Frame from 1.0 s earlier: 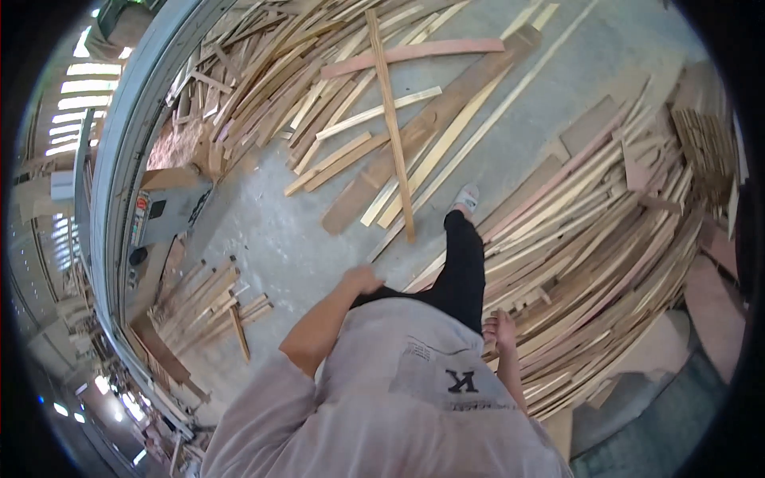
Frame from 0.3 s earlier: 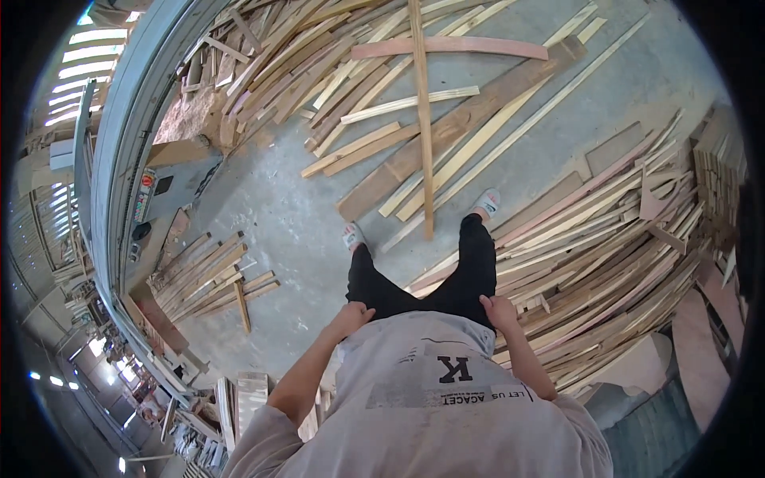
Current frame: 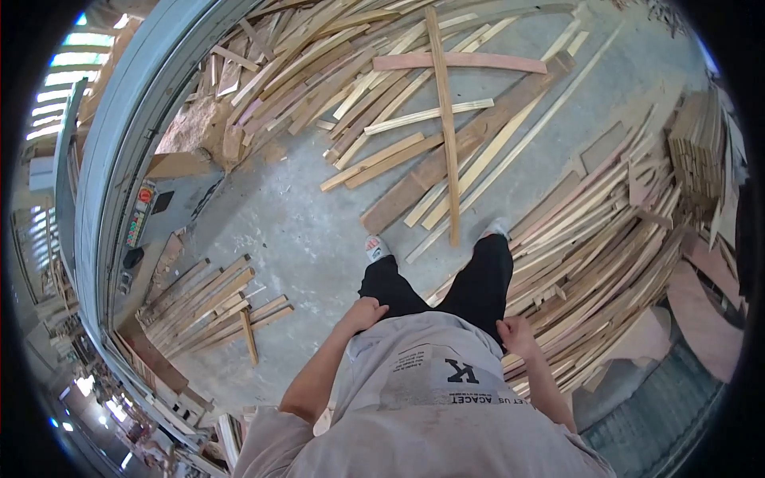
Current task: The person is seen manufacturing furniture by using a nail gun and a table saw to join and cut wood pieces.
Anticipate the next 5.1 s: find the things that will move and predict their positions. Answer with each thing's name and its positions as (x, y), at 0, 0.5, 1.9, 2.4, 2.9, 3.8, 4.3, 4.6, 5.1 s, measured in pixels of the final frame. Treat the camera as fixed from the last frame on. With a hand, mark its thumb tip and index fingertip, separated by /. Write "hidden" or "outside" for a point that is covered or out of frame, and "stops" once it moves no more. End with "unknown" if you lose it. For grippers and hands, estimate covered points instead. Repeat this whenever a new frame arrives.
pale wooden strip: (429, 115) (429, 115) (372, 98) (335, 93) (459, 133) (698, 166) (729, 147) hidden hidden
pale wooden strip: (372, 75) (372, 75) (356, 60) (312, 76) (458, 123) (692, 163) (726, 145) hidden hidden
left hand: (388, 307)/(375, 314) (333, 271)/(320, 279) (327, 102)/(323, 105) (270, 132)/(266, 136) (391, 167)/(387, 176) (665, 154)/(660, 149) (694, 101)/(689, 108) (696, 67)/(694, 75) unknown
right hand: (499, 322)/(505, 332) (418, 275)/(431, 284) (348, 121)/(351, 129) (297, 137)/(301, 137) (408, 148)/(389, 133) (673, 157)/(668, 152) (716, 122)/(716, 123) unknown

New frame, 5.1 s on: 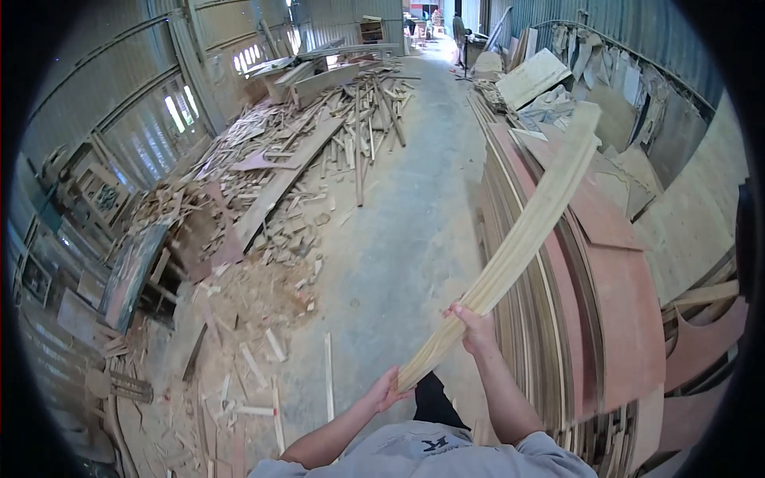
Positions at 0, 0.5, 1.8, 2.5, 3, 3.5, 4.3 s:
pale wooden strip: (526, 245) (483, 108) (483, 46) (473, 39) (473, 32) (461, 30) (438, 27)
pale wooden strip: (518, 237) (477, 105) (481, 45) (472, 38) (472, 32) (460, 29) (437, 27)
left hand: (396, 367)/(413, 371) (403, 193)/(415, 200) (447, 73)/(448, 76) (449, 55)/(448, 56) (451, 48)/(450, 48) (444, 44)/(441, 44) (429, 38)/(427, 39)
right hand: (455, 310)/(459, 299) (438, 132)/(438, 130) (457, 47)/(459, 48) (458, 40)/(459, 40) (459, 33)/(461, 34) (449, 31)/(450, 31) (434, 27)/(434, 28)

